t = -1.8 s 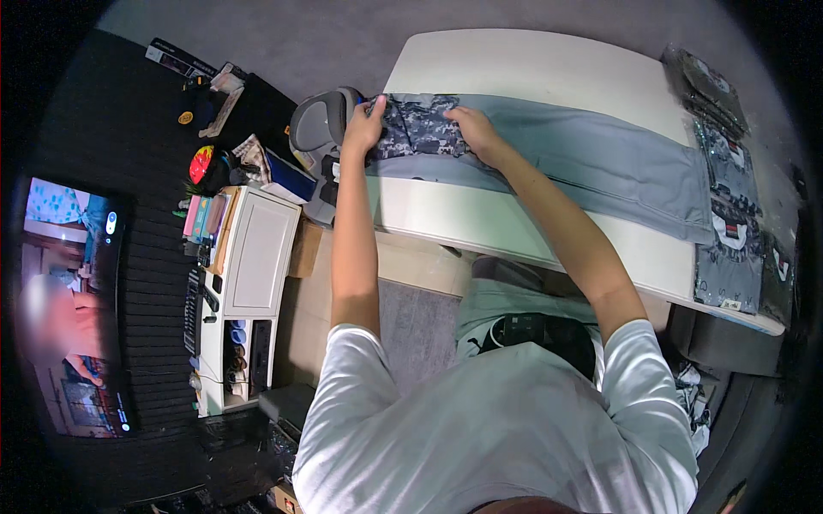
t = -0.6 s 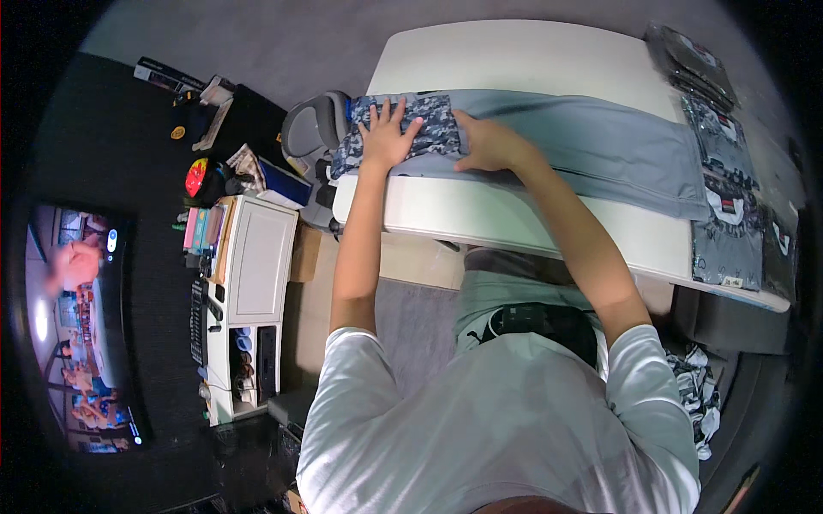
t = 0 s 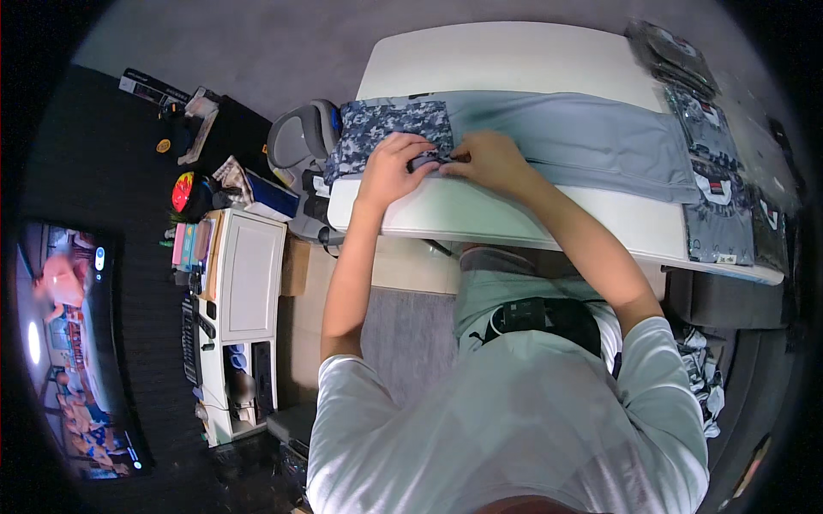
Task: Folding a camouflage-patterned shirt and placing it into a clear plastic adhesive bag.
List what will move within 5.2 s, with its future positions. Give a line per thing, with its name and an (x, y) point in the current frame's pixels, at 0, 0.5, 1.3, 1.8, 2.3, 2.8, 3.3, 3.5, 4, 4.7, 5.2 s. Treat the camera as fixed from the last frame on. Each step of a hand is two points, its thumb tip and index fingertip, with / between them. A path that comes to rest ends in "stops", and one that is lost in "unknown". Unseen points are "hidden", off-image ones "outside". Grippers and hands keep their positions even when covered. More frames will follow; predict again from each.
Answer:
grey camouflage-patterned shirt: (527, 136) (523, 136) (526, 136) (545, 141) (527, 137) (526, 137) (537, 130) (568, 141) (604, 155) (599, 170) (602, 172)
left hand: (429, 161)/(427, 142) (431, 161)/(430, 147) (416, 129)/(401, 106) (392, 114)/(380, 98) (422, 125)/(411, 102) (442, 136)/(430, 108) (463, 147)/(458, 111) (512, 155)/(505, 117) (499, 116)/(487, 95) (505, 119)/(497, 89) (724, 266)/(738, 231)
right hand: (450, 174)/(458, 160) (459, 166)/(462, 153) (443, 172)/(437, 144) (679, 144)/(692, 157) (682, 146)/(696, 153) (680, 131)/(678, 142) (726, 129)/(714, 116) (759, 147)/(753, 129) unknown

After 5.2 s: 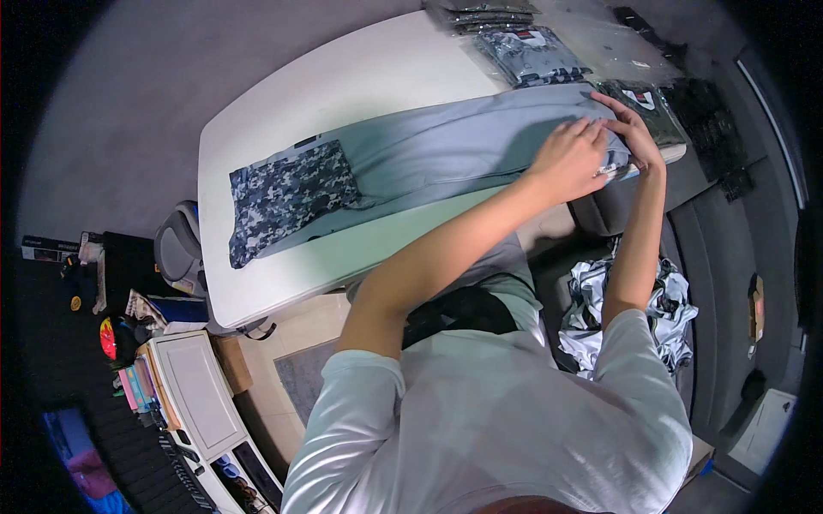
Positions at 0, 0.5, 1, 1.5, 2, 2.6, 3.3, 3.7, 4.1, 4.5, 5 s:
grey camouflage-patterned shirt: (424, 157) (424, 157) (421, 155) (335, 181) (329, 179) (335, 181) (336, 185) (330, 182) (330, 178) (340, 177) (346, 178)
left hand: (602, 177)/(602, 132) (622, 155)/(627, 110) (679, 115)/(637, 49) (304, 57)/(313, 43) (253, 209)/(257, 199) (241, 231)/(244, 221) (303, 143)/(286, 123) (321, 135)/(311, 122) (328, 131)/(319, 119) (335, 129)/(323, 114) (258, 173)/(248, 161)
right hand: (604, 119)/(591, 100) (623, 120)/(609, 94) (645, 41)/(619, 12) (316, 10)/(309, 12) (269, 156)/(267, 142) (295, 178)/(295, 148) (419, 133)/(447, 155) (407, 145)/(429, 130) (409, 128)/(403, 118) (421, 138)/(415, 130) (424, 132)/(414, 127)

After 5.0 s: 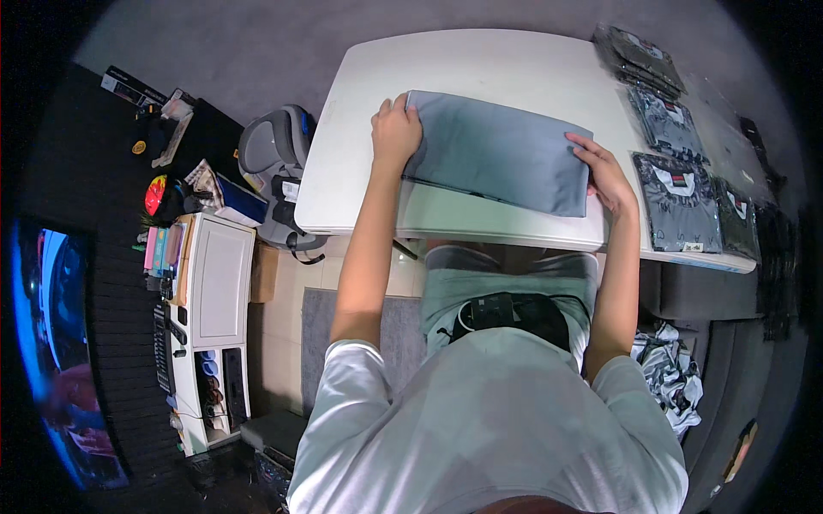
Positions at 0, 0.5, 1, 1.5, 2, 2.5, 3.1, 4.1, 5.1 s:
grey camouflage-patterned shirt: (495, 153) (523, 162) (565, 176) (528, 166) (529, 168) (531, 168) (494, 84) (492, 106) (496, 112)
left hand: (417, 108)/(409, 93) (437, 127)/(434, 112) (484, 154)/(475, 140) (477, 149)/(477, 139) (481, 163)/(462, 158) (483, 172)/(462, 169) (450, 59)/(449, 48) (489, 95)/(485, 74) (452, 99)/(440, 110)
right hand: (576, 151)/(567, 142) (601, 176)/(594, 154) (626, 152)/(617, 131) (485, 133)/(501, 138) (480, 109)/(478, 103) (504, 125)/(489, 119) (528, 51)/(518, 37) (492, 113)/(498, 81) (536, 83)/(540, 91)

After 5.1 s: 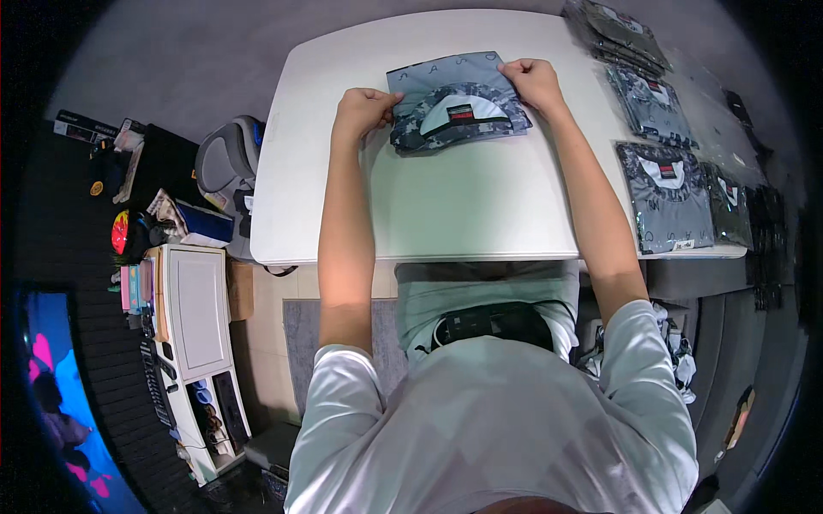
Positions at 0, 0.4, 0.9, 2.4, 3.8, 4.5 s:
clear plastic bag: hidden hidden hidden (721, 140) (736, 105) (711, 119)
left hand: (404, 96)/(391, 110) (406, 101)/(389, 117) (406, 123)/(389, 136) (350, 82)/(362, 98) stops
right hand: (500, 67)/(505, 75) (502, 99)/(522, 110) (519, 119)/(533, 126) (732, 171)/(739, 155) unknown

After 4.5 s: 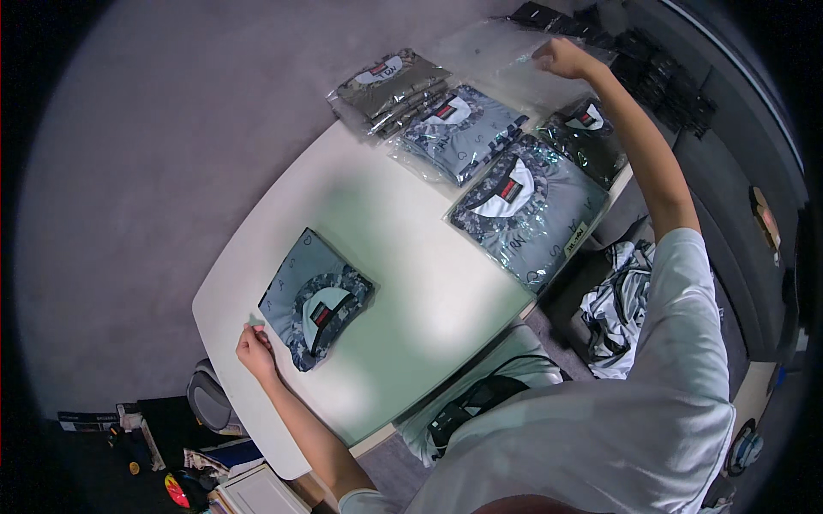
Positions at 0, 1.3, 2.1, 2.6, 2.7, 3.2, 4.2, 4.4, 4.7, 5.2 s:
clear plastic bag: (521, 64) (518, 36) (528, 60) (518, 52) (515, 47) (525, 63) (530, 61) (530, 61) (531, 60) (511, 50)
right hand: (538, 61)/(534, 50) outside/(540, 7) (570, 66)/(572, 64) (559, 20)/(553, 7) (558, 7)/(552, 2) (567, 56)/(586, 70) (576, 32)/(575, 56) (580, 36)/(574, 56) (585, 41)/(577, 57) (533, 10)/(542, 20)

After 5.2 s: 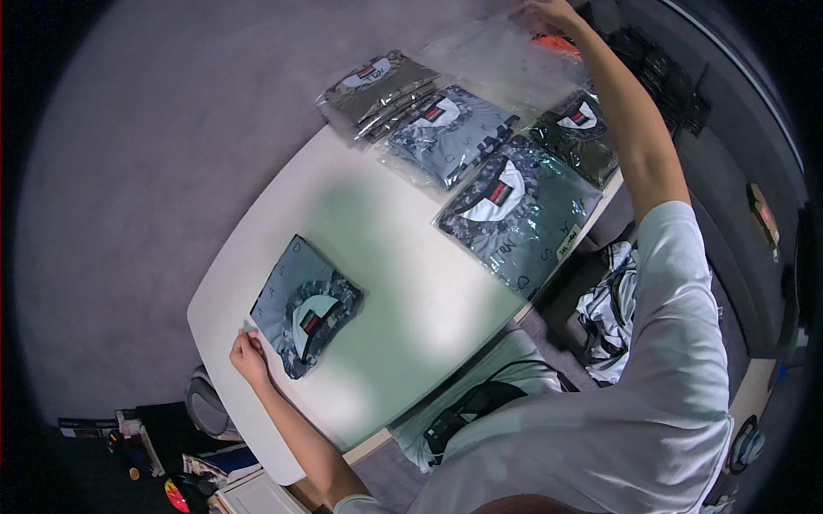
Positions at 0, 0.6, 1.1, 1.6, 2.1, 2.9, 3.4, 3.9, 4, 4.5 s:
clear plastic bag: (502, 49) (471, 15) (445, 15) hidden hidden hidden hidden hidden hidden hidden
clear plastic bag: hidden (507, 71) (507, 71) (528, 66) (526, 63) (508, 48) (516, 61) (522, 61) (521, 58) (525, 36)
right hand: (523, 8)/(533, 18) (448, 25)/(474, 9) (505, 27)/(510, 28) (575, 71)/(592, 84) (564, 44)/(580, 70) outside/(540, 5) (535, 67)/(545, 61) (552, 53)/(555, 42) (551, 44)/(554, 38) outside/(556, 1)

